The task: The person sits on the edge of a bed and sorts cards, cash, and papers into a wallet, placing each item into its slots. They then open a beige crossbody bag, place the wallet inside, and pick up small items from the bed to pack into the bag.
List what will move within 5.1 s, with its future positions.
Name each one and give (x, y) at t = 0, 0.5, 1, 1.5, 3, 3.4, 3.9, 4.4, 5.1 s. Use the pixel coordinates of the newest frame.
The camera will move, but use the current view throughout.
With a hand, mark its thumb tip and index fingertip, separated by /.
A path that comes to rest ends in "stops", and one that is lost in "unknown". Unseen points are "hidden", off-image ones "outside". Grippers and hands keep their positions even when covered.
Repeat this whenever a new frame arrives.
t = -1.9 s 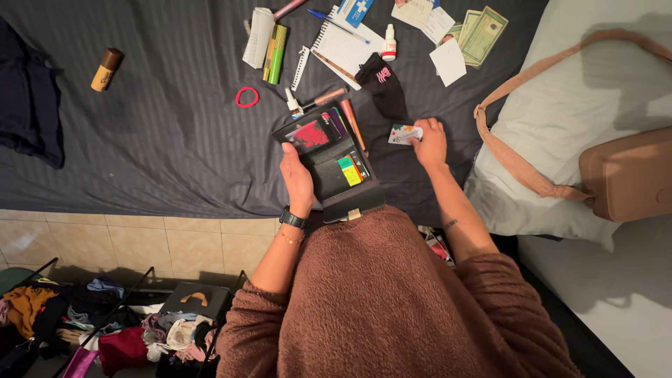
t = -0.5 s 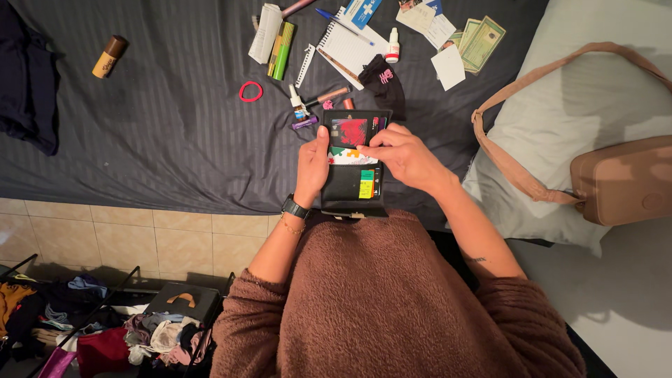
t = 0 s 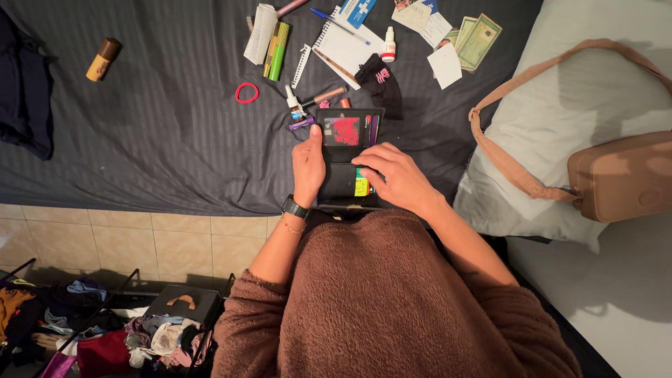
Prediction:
black wallet: (350, 158) (343, 155) (331, 150) (332, 149) (329, 155) (332, 155) (333, 143) (330, 122) (326, 124)
blue and white health card: (412, 15) (412, 15) (412, 15) (421, 23) (382, 157) (371, 156) hidden hidden hidden
left hand: (314, 129)/(315, 155) (308, 131)/(312, 157) (293, 128)/(301, 153) (292, 128)/(299, 154) (284, 139)/(301, 159) (288, 139)/(307, 155) (291, 125)/(305, 142) (355, 116)/(288, 93) (348, 124)/(280, 95)
right hand: (364, 173)/(357, 161) (369, 167)/(363, 147) (401, 58)/(399, 27) (417, 43)/(419, 14) (391, 161)/(399, 140) (374, 171)/(376, 151) (366, 162)/(365, 132) (359, 134)/(352, 115) (420, 3)/outside

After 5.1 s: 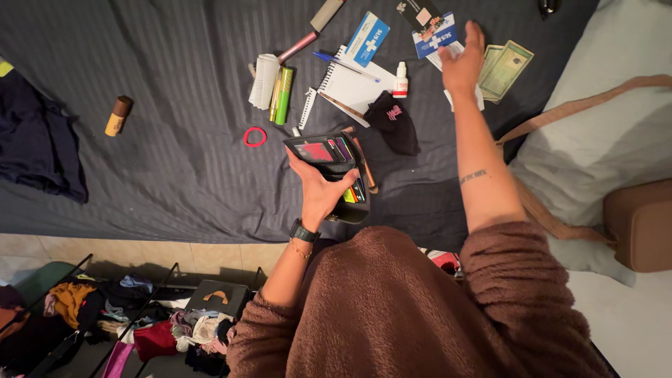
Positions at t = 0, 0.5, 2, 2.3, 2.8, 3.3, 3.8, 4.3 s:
black wallet: (334, 173) (333, 176) (338, 188) (339, 191) (343, 197) (351, 188) (339, 194) (333, 187)
blue and white health card: (435, 37) (428, 47) (371, 204) hidden hidden hidden hidden hidden
white paper slip: (440, 58) (440, 58) (440, 58) (440, 58) (440, 58) (440, 58) (440, 58) (501, 84)
left hand: (356, 173)/(287, 144) (355, 174)/(286, 147) (359, 188)/(294, 160) (361, 187)/(298, 160) (369, 188)/(294, 164) (364, 200)/(304, 158) (359, 202)/(294, 163) (356, 194)/(289, 160)
right hand: (435, 34)/outside (432, 45)/(443, 36) (372, 218)/(380, 188) (362, 234)/(366, 190) (360, 233)/(363, 198) (378, 205)/(380, 183) (457, 133)/(464, 120) (507, 47)/(544, 16)

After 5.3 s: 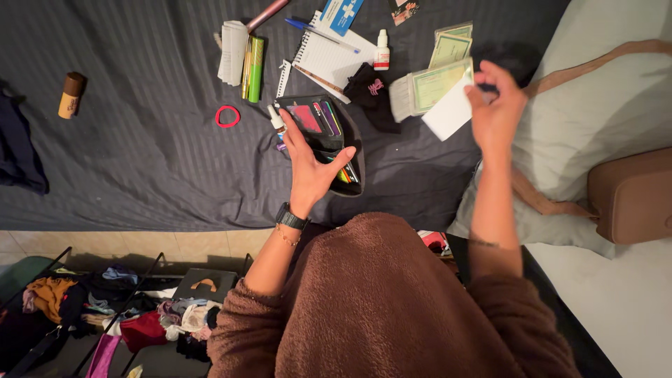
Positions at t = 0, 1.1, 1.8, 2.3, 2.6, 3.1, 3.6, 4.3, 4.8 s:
black wallet: (326, 145) (323, 239) (321, 243) (326, 231) (349, 215) (346, 233) (348, 236) (362, 189) (366, 142)
green ID document in plastic sleeve: (439, 84) (389, 308) (362, 310) (360, 285) (383, 245) (362, 242) (366, 244) (385, 186) (391, 112)
white paper slip: (449, 112) (382, 108) stops
left hand: (354, 151)/(278, 111) (359, 250)/(260, 202) (356, 249)/(262, 217) (360, 240)/(264, 211) (314, 218)/(312, 185) (326, 223)/(328, 224) (327, 230)/(334, 225) (344, 186)/(347, 186) (346, 139)/(348, 145)
right hand: (470, 89)/(482, 67) (410, 270)/(421, 260) (381, 264)/(381, 252) (364, 251)/(374, 221) (380, 225)/(381, 190) (371, 222)/(359, 208) (377, 218)/(376, 212) (405, 164)/(400, 157) (432, 49)/(473, 27)

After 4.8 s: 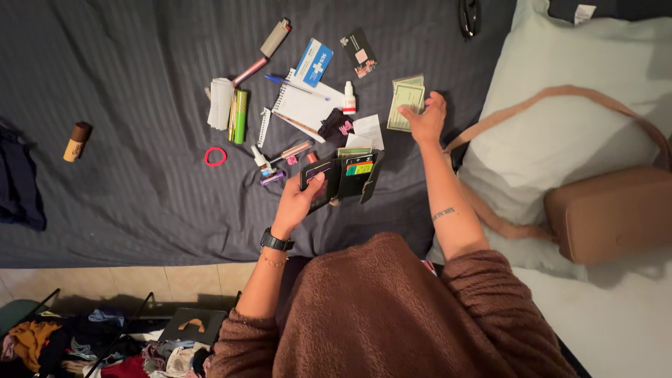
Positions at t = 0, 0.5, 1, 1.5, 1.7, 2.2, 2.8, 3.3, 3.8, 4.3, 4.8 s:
black wallet: (340, 178) (334, 172) (319, 176) (279, 206) (272, 221) (277, 231) (284, 240) (286, 241) (291, 245) (277, 240) (257, 246)
light blue health card: (313, 62) (313, 62) (296, 68) (296, 150) (297, 163) (298, 194) stops
black floral business card: (359, 54) (348, 38) hidden hidden hidden hidden hidden (261, 252) stops
green ID document in plastic sleeve: (355, 152) (348, 145) (329, 148) (285, 176) (275, 191) (279, 202) (290, 213) (294, 211) (305, 214) (278, 210) (254, 216)
green ID document: (405, 107) (370, 60) (324, 64) (326, 136) (324, 176) (327, 196) (358, 217) (319, 236) (312, 248) (296, 228) (276, 230)
green ID document with photo: (413, 82) (348, 54) (306, 43) (297, 130) (296, 176) (294, 209) (292, 270) (292, 270) (292, 270) (292, 270) (315, 233)
left hand: (322, 176)/(325, 181) (316, 173)/(321, 173) (300, 177)/(305, 184) (259, 211)/(267, 208) (252, 224)/(260, 218) (256, 231)/(266, 224) (264, 242)/(270, 225) (258, 240)/(273, 230) (263, 241)/(282, 234) (245, 245)/(262, 236) (229, 254)/(244, 241)
right hand: (395, 98)/(427, 79) (358, 51)/(363, 36) (308, 51)/(310, 46) (310, 136)/(307, 126) (308, 176)/(311, 167) (326, 192)/(328, 185) (365, 216)/(361, 211) (333, 233)/(332, 226) (320, 241)/(321, 224) (360, 202)/(367, 190) (329, 188)/(336, 183)

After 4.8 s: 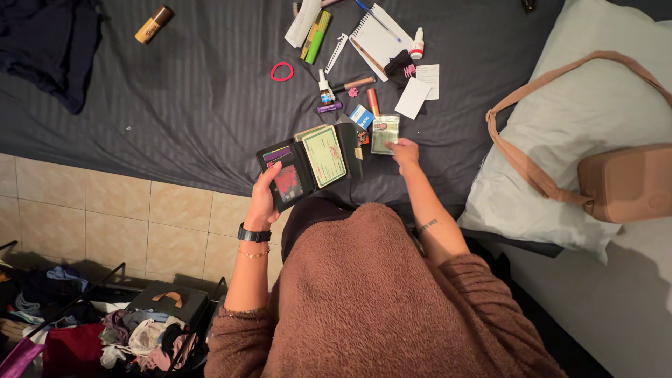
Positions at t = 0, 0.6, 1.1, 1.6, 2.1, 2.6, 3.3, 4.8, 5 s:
black wallet: (304, 165) (312, 167) (318, 164) (323, 165) (336, 169) (331, 178) (303, 197) (324, 189) (310, 189)
light blue health card: (361, 117) (361, 117) (361, 117) (361, 117) (361, 117) (361, 117) (362, 111) (343, 183) (327, 182)
green ID document in plastic sleeve: (311, 131) (323, 130) (327, 128) (334, 130) (348, 139) (339, 148) (308, 161) (339, 157) (322, 156)
green ID document with photo: (385, 134) (343, 156) (339, 152) (346, 157) (356, 165) (348, 172) (316, 177) (327, 158) (310, 172)
left hand: (276, 164)/(292, 158) (287, 161)/(301, 156) (288, 162)/(305, 156) (291, 164)/(306, 157) (293, 164)/(319, 162) (291, 169)/(322, 163) (266, 188)/(292, 179) (298, 168)/(317, 176) (277, 169)/(297, 182)
right hand: (378, 132)/(383, 132) (366, 173)/(361, 155) (361, 165)/(362, 140) (362, 163)/(382, 132) (383, 173)/(384, 165) (371, 189)/(373, 170) (361, 111)/(369, 100) (364, 144)/(366, 135) (405, 101)/(409, 95)

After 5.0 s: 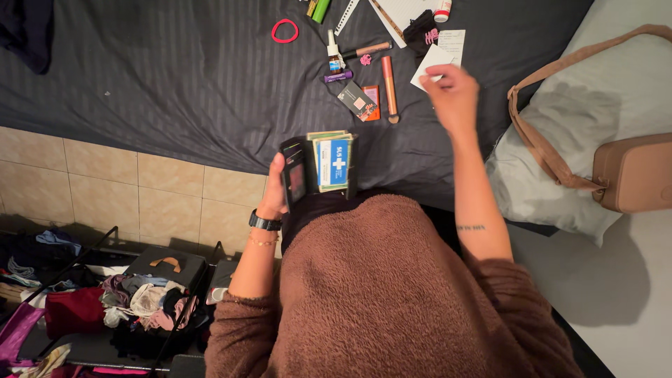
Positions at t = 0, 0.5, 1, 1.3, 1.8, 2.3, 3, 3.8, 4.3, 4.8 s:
black wallet: (313, 168) (310, 169) (316, 167) (322, 168) (323, 170) (319, 172) (320, 167) (324, 164) (335, 165) (340, 166)
light blue health card: (333, 163) (329, 160) (336, 161) (345, 180) (356, 174) (350, 156) (353, 150) hidden hidden hidden
black floral business card: (356, 101) (361, 97) (376, 81) (339, 162) (340, 171) (337, 170) (340, 165) (349, 181) (354, 172) (358, 174)
green ID document with photo: (318, 158) (313, 156) (321, 142) hidden hidden hidden hidden hidden hidden hidden
white paper slip: (428, 65) (428, 65) (428, 65) (428, 65) (428, 65) (428, 65) (432, 70) (351, 145) (326, 166) (333, 164)
left hand: (279, 147)/(300, 160) (276, 156)/(305, 148) (284, 151)/(311, 149) (294, 148)/(321, 143) (295, 149)/(321, 147) (287, 153)/(312, 150) (289, 150)/(315, 148) (304, 141)/(331, 136) (302, 140)/(335, 143) (307, 141)/(342, 145)
right hand: (421, 76)/(427, 69) (366, 99)/(381, 95) (389, 84)/(388, 77) (344, 143)/(339, 135) (338, 154)/(334, 145) (439, 61)/(446, 51) (432, 86)/(433, 72) (379, 132)/(371, 116) (342, 149)/(342, 141) (346, 151)/(347, 126)

